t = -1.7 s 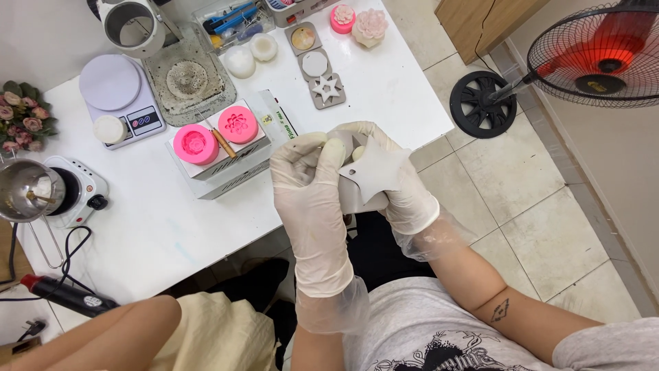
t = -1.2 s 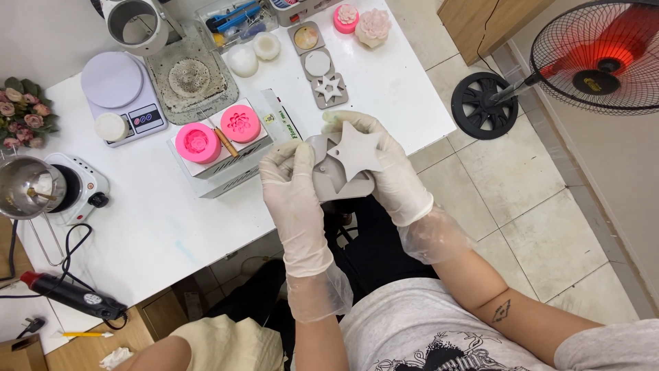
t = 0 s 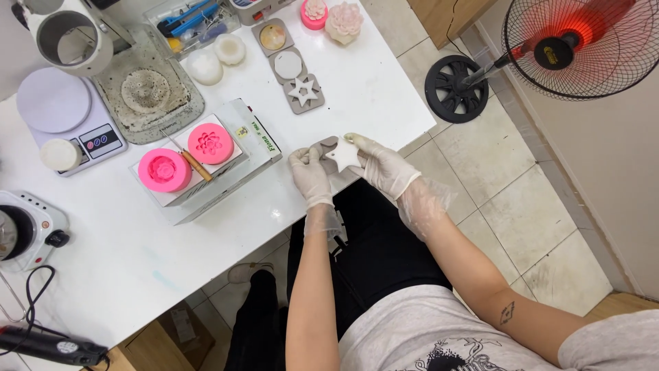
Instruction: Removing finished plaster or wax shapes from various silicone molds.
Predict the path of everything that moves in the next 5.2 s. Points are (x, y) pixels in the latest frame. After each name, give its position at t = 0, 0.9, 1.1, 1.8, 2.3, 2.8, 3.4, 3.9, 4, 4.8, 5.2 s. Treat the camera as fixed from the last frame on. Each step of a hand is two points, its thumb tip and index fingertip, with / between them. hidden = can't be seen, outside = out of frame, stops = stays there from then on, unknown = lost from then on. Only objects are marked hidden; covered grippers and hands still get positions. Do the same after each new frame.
solid white star casting: (345, 155) (326, 179) (326, 196) (313, 210) (325, 202) (334, 196) (338, 170) (323, 155) stops
left hand: (313, 149)/(308, 151) (288, 188)/(326, 153) (289, 194)/(332, 164) (274, 211)/(317, 176) (263, 219)/(307, 190) (299, 201)/(326, 195) (312, 192)/(317, 193) (311, 195)/(311, 200) (311, 195)/(310, 200) (310, 197)/(311, 202) (306, 198)/(309, 202)
right hand: (358, 140)/(347, 139) (346, 210)/(352, 155) (331, 236)/(322, 180) (314, 255)/(305, 199) (305, 253)/(294, 205) (333, 182)/(321, 186) (345, 165)/(342, 167) (328, 148)/(327, 145) (328, 148)/(327, 144) (325, 145)/(322, 140) (341, 130)/(340, 125)

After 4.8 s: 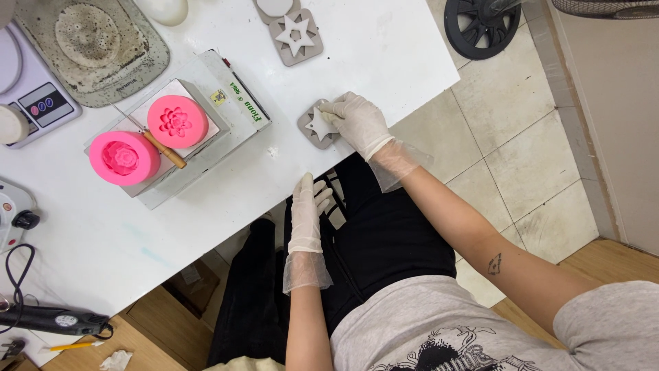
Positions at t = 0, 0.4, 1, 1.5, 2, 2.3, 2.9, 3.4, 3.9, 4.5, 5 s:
solid white star casting: (320, 124) (318, 124) (318, 124) (318, 131) (330, 133) (338, 118) (337, 47) (333, 43) (330, 39) (328, 38) (331, 45)
gray square star mold: (320, 125) (320, 125) (320, 125) (317, 130) (329, 133) (336, 118) (335, 50) (331, 46) (329, 42) (326, 41) (330, 48)
left hand: (305, 176)/(306, 177) (301, 176)/(304, 176) (287, 142)/(295, 142) (298, 141)/(301, 138) (310, 138)/(317, 132) (314, 127)/(321, 122) (309, 81)/(316, 88) (279, 89)/(278, 93) (284, 82)/(282, 88) (282, 86)/(283, 92) (317, 165)/(317, 169)
right hand: (324, 116)/(321, 109) (345, 101)/(344, 92) (341, 125)/(340, 123) (337, 135)/(334, 128) (348, 132)/(345, 129) (359, 120)/(352, 114) (358, 52)/(350, 48) (351, 44)/(348, 42) (347, 44)/(347, 42) (348, 44)/(358, 33) (377, 43)/(385, 34)

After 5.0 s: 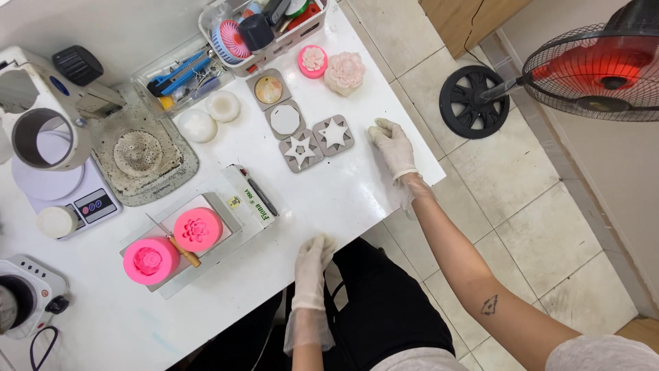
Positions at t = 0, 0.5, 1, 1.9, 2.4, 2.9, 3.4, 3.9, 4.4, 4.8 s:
pale pink flower candle: (345, 73) (345, 73) (345, 73) (345, 73) (345, 73) (332, 73) (303, 94) (323, 102) stops
small pink mold topped with a pale flower: (313, 61) (313, 61) (310, 65) (292, 68) (298, 71) stops
left hand: (320, 236)/(322, 238) (312, 258)/(315, 257) (311, 261)/(318, 261) (291, 262)/(303, 262) (302, 260)/(309, 261) (302, 258)/(309, 260) (302, 257)/(309, 258) (300, 258)/(306, 260) (304, 266)/(311, 263) (286, 281)/(291, 273)
right hand: (371, 130)/(379, 121) (330, 101)/(359, 35) (310, 81)/(316, 52) (296, 90)/(296, 38) (320, 103)/(353, 30) (327, 77)/(342, 48) (299, 109)/(316, 65) (304, 116)/(323, 54) (423, 161)/(415, 153) (434, 142)/(421, 134)

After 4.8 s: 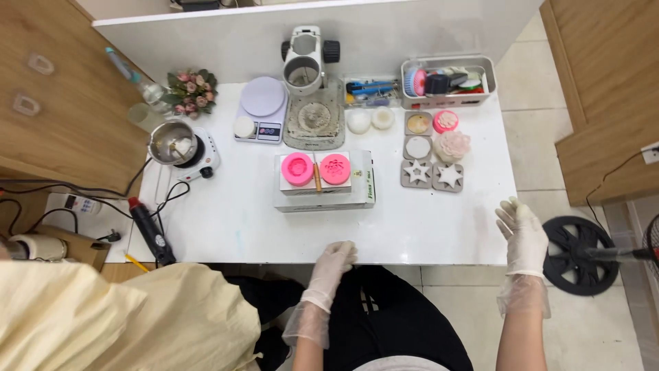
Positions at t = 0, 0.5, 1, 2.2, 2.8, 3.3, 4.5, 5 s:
round white filled silicone mold: (244, 128) (244, 128) (240, 121) (245, 111) (371, 191) (387, 206) (357, 206) (357, 220)
left hand: (350, 242)/(353, 245) (240, 161)/(225, 151) (269, 130)/(249, 113) (274, 123)/(227, 89) (379, 227)/(327, 154) (373, 203)/(372, 184) (329, 192)/(355, 191) (343, 200)/(354, 195)
right hand: (523, 206)/(512, 200) (493, 209)/(496, 204) (505, 211)/(515, 212) (446, 156)/(459, 146) (376, 182)/(371, 174) (394, 195)/(390, 183) (384, 184)/(362, 206) (375, 197)/(365, 213)

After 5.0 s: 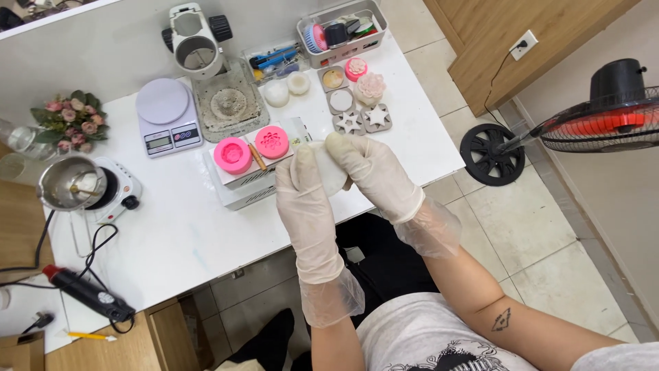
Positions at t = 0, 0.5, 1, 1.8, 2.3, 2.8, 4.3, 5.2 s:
round white filled silicone mold: (324, 168) (333, 173) (343, 186) (328, 162) (332, 172) (322, 173) (326, 177) (325, 166)
left hand: (303, 152)/(311, 149) (309, 157)/(325, 162) (322, 159)/(330, 165) (309, 159)/(324, 164) (303, 159)/(318, 163) (285, 159)/(320, 155) (287, 163)/(326, 163) (296, 163)/(318, 157)
right hand: (333, 139)/(328, 164) (343, 142)/(337, 174) (356, 138)/(344, 162) (350, 133)/(339, 167) (343, 145)/(342, 170) (337, 145)/(330, 170) (344, 144)/(334, 176) (354, 137)/(340, 167)

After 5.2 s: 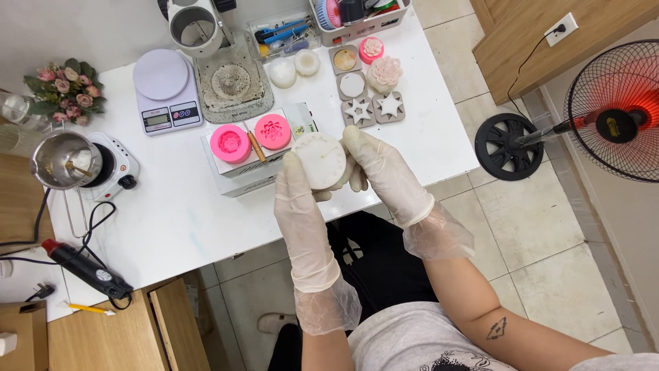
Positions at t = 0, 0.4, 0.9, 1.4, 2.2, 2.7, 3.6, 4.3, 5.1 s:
round white filled silicone mold: (320, 162) (309, 154) (309, 149) (339, 164) (336, 166) (342, 179) (354, 191) (335, 159) (351, 178)
left hand: (287, 158)/(314, 150) (288, 156)/(312, 141) (296, 155)/(308, 149) (317, 159)/(334, 157) (309, 157)/(328, 154) (312, 160)/(332, 160) (330, 167)/(350, 169) (316, 156)/(345, 146) (322, 160)/(351, 166)
right hand: (353, 131)/(337, 162) (356, 129)/(336, 153) (354, 128)/(334, 147) (360, 130)/(347, 156) (350, 138)/(344, 164) (365, 131)/(348, 164) (357, 159)/(360, 180) (357, 136)/(352, 158) (358, 145)/(360, 168)

